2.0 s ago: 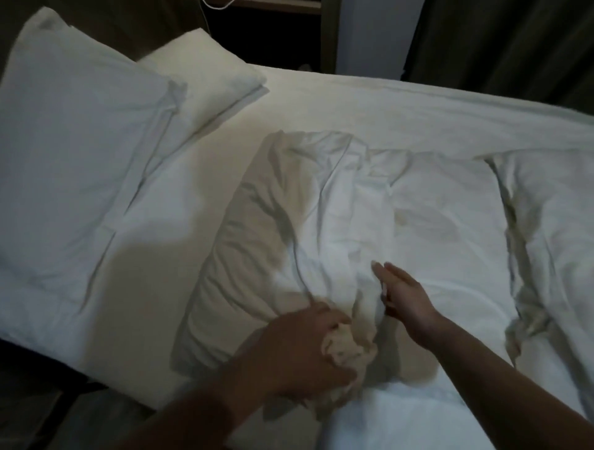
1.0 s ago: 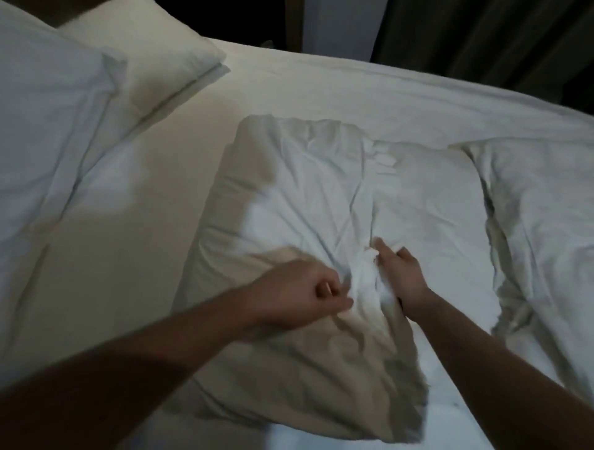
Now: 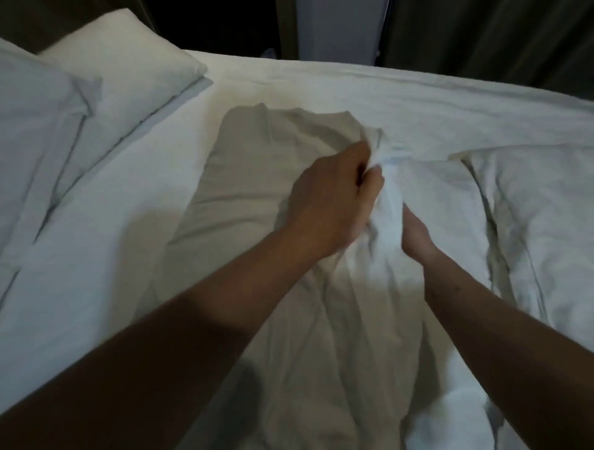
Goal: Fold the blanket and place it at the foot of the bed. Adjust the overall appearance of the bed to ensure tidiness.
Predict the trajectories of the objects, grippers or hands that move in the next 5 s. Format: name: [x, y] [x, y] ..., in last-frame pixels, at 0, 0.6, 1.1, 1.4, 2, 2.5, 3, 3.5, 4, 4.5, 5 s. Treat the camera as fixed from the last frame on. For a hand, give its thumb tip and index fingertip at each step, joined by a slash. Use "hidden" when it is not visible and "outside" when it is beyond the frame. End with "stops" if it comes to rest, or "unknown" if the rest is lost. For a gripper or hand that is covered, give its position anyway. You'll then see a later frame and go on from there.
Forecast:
white blanket: [408, 288] [418, 279] [401, 276] [393, 279] [405, 270] [423, 297] [481, 369] [480, 383] [480, 364] [568, 374] outside
left hand: [377, 165]/[359, 186] [377, 207]/[365, 219] [365, 240]/[353, 242] [355, 398]/[321, 303] [359, 385]/[363, 329] outside/[359, 371] outside outside outside outside/[554, 447] outside
right hand: [380, 211]/[374, 196] [411, 170]/[383, 168] [373, 178]/[366, 196] [335, 173]/[344, 190] [375, 225]/[379, 230] [384, 305]/[373, 308] outside outside/[371, 423] outside/[448, 434] outside outside

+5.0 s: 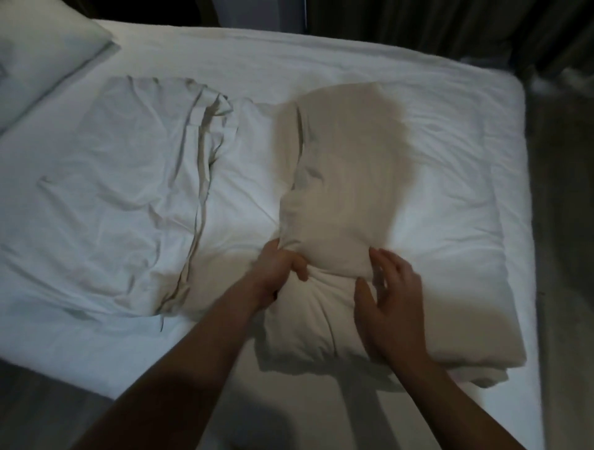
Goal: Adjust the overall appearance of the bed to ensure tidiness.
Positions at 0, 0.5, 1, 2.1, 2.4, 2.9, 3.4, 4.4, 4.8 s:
white blanket: [278, 213] [272, 212] [265, 214] [275, 224] [279, 217] [302, 215] [302, 207] [279, 205] [269, 212]
left hand: [298, 286]/[306, 269] [312, 275]/[284, 256] [268, 301]/[260, 283] [271, 308]/[280, 310] [267, 212]/[268, 222] [349, 135]/[314, 148] [325, 137]/[314, 130] [316, 288]/[270, 239] [289, 304]/[295, 299]
right hand: [363, 281]/[373, 252] [343, 289]/[359, 268] [279, 276]/[322, 241] [305, 289]/[318, 266] [294, 282]/[327, 239] [300, 258]/[323, 219] [302, 257]/[310, 218] [322, 234]/[337, 212] [309, 223]/[323, 201]

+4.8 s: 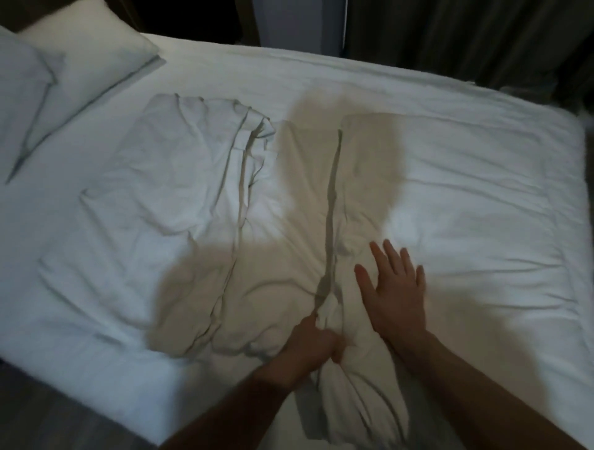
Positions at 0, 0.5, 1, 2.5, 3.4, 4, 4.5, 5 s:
white blanket: [316, 251] [317, 258] [339, 269] [202, 231] [52, 183] [59, 173] [44, 173] [47, 167]
left hand: [334, 358]/[338, 350] [381, 348]/[332, 305] [353, 346]/[349, 334] outside/[323, 295] outside outside outside outside/[0, 130]
right hand: [361, 268]/[374, 242] [385, 319]/[394, 290] [556, 321]/outside [368, 231]/[417, 154] [84, 269]/[138, 228] [83, 323]/[78, 297] outside [3, 196]/[86, 161]

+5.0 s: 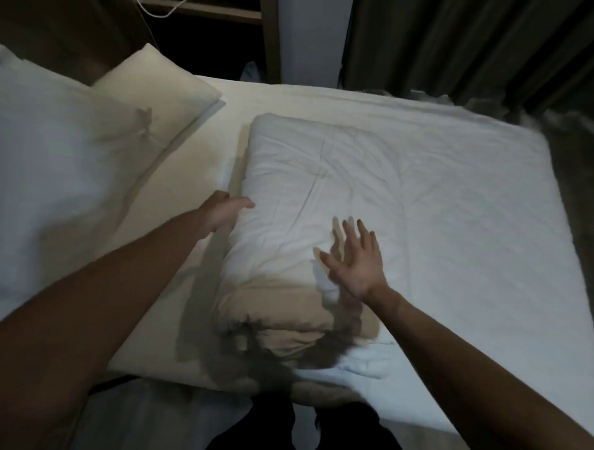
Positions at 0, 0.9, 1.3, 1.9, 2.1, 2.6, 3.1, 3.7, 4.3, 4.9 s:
white blanket: [316, 227] [314, 225] [320, 215] [322, 216] [321, 216] [317, 214] [312, 209] [310, 205] [309, 216] [307, 233]
left hand: [255, 201]/[238, 202] [299, 193]/[285, 171] [315, 161]/[300, 139] [299, 166]/[290, 150] [301, 169]/[292, 153] [293, 228]/[286, 203] [286, 229]/[281, 209] [287, 225]/[282, 206] [288, 222]/[282, 204] [272, 258]/[250, 227]
right hand: [320, 251]/[344, 221] [318, 213]/[342, 193] [315, 226]/[336, 207] [313, 231]/[329, 215] [314, 232]/[330, 216] [316, 234]/[332, 217] [321, 217]/[335, 200] [337, 178]/[353, 160] [342, 183]/[364, 171] [330, 252]/[352, 238]

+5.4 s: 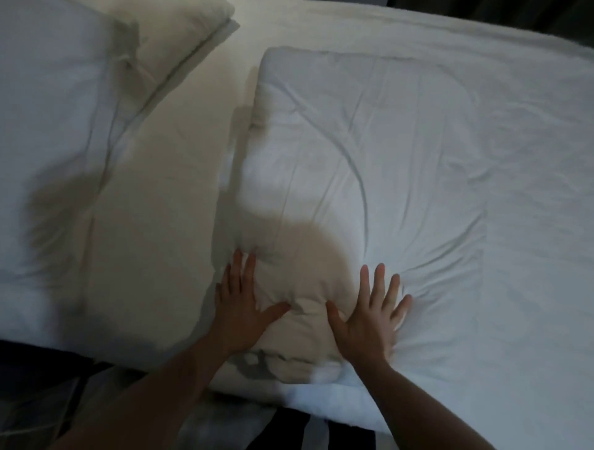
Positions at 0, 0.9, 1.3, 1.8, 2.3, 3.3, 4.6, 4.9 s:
white blanket: [353, 204] [361, 216] [371, 220] [373, 224] [363, 221] [360, 226] [389, 227] [389, 227]
large white flanged pillow: [51, 139] [51, 139] [51, 139] [51, 139] [51, 139] [51, 139] [51, 139] [25, 129]
left hand: [287, 301]/[248, 254] [273, 364]/[276, 337] [283, 362]/[274, 338] [277, 236]/[242, 246] [286, 238]/[246, 242] [349, 340]/[326, 357] [6, 244]/outside outside/[35, 240]
right hand: [330, 303]/[365, 271] [335, 366]/[363, 301] [345, 378]/[377, 300] [462, 336]/[492, 362] [458, 318]/[461, 348] [583, 151]/[586, 151] [136, 261]/[167, 222] [148, 255]/[176, 220]

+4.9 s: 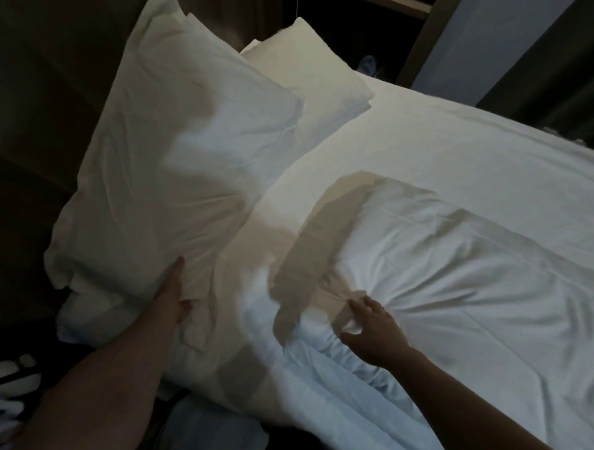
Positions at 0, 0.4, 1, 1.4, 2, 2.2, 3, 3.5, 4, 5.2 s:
large white flanged pillow: [172, 162] [177, 170] [406, 262] outside outside [582, 363] stops
small cream pillow: [316, 84] [316, 84] [316, 84] [316, 84] [316, 84] [316, 84] [316, 84] [247, 122] [266, 116] outside
left hand: [180, 255]/[184, 275] [161, 257]/[167, 267] unknown
right hand: [339, 332]/[351, 297] [345, 330]/[354, 302] outside outside outside outside [369, 299]/[389, 257] [345, 302]/[368, 271] [355, 275]/[359, 263] outside

